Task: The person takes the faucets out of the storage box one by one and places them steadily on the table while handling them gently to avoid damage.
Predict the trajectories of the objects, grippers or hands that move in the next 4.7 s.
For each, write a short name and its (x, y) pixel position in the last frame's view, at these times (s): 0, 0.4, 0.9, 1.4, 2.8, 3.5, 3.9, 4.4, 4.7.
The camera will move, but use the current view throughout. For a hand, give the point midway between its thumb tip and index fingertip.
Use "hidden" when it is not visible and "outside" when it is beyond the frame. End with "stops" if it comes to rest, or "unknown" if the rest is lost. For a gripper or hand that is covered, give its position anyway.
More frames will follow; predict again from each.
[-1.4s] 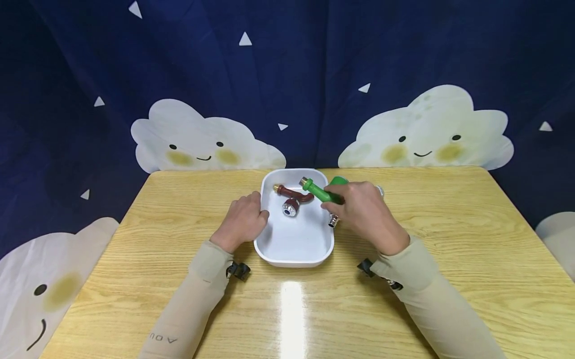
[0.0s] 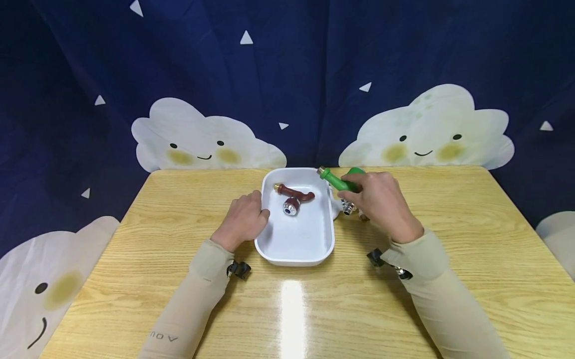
green faucet: (344, 185) (347, 184) (352, 182) (360, 179) (375, 179) (384, 181) (387, 182) (391, 183) (392, 184)
right hand: (342, 187) (345, 185) (349, 182) (357, 179) (373, 179) (382, 180) (385, 181) (390, 183) (391, 185)

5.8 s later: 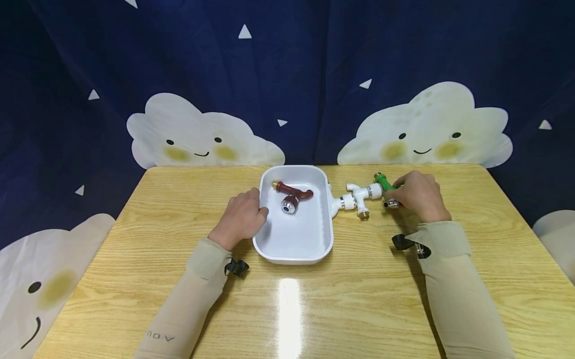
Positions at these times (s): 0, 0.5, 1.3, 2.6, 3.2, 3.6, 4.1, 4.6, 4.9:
green faucet: (391, 190) (390, 195) (392, 199) (392, 202) (386, 205) stops
right hand: (391, 193) (392, 201) (391, 204) (392, 204) (383, 190) (376, 183) (366, 180) (352, 188) (342, 192)

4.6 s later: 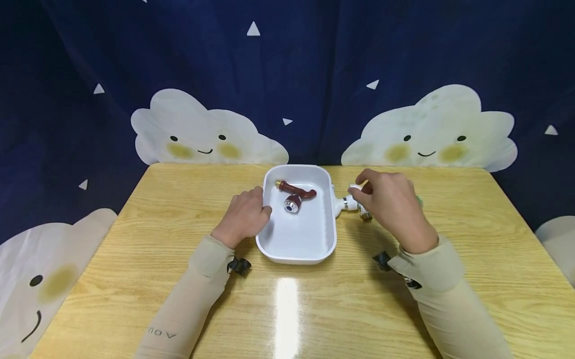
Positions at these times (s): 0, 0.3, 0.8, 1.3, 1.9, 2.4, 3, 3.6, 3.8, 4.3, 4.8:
right hand: (357, 188) (347, 193) (333, 201) (321, 206) (312, 204) (307, 203) (305, 203) (307, 203) (306, 204) (305, 202) (307, 197)

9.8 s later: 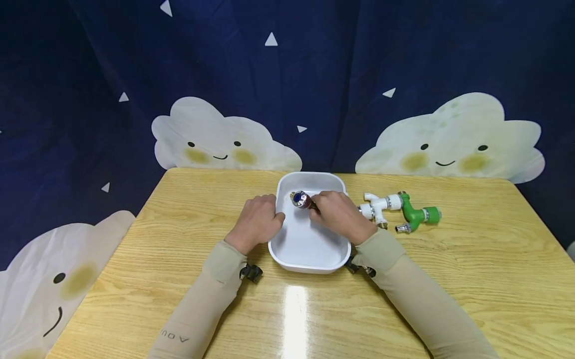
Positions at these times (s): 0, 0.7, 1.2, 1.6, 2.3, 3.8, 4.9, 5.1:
right hand: (317, 210) (322, 205) (321, 203) (321, 200) (325, 200) (325, 203) stops

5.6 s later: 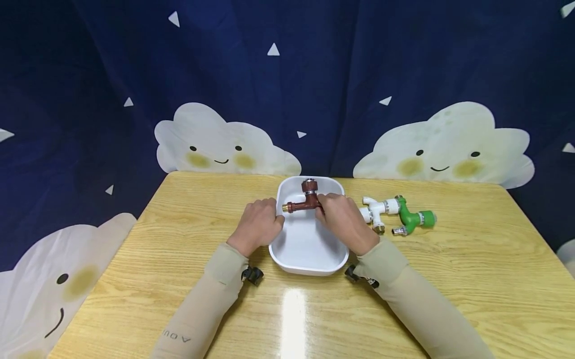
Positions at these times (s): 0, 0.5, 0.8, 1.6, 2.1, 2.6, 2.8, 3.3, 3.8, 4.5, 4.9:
dark red-brown faucet: (310, 202) (317, 205) (318, 207) (325, 208) (327, 213) (330, 212) (332, 211) (339, 207) (353, 200) (365, 192) (372, 189)
right hand: (323, 208) (329, 209) (330, 212) (336, 209) (337, 213) (341, 213) (343, 212) (350, 209) (363, 206) (375, 199) (382, 195)

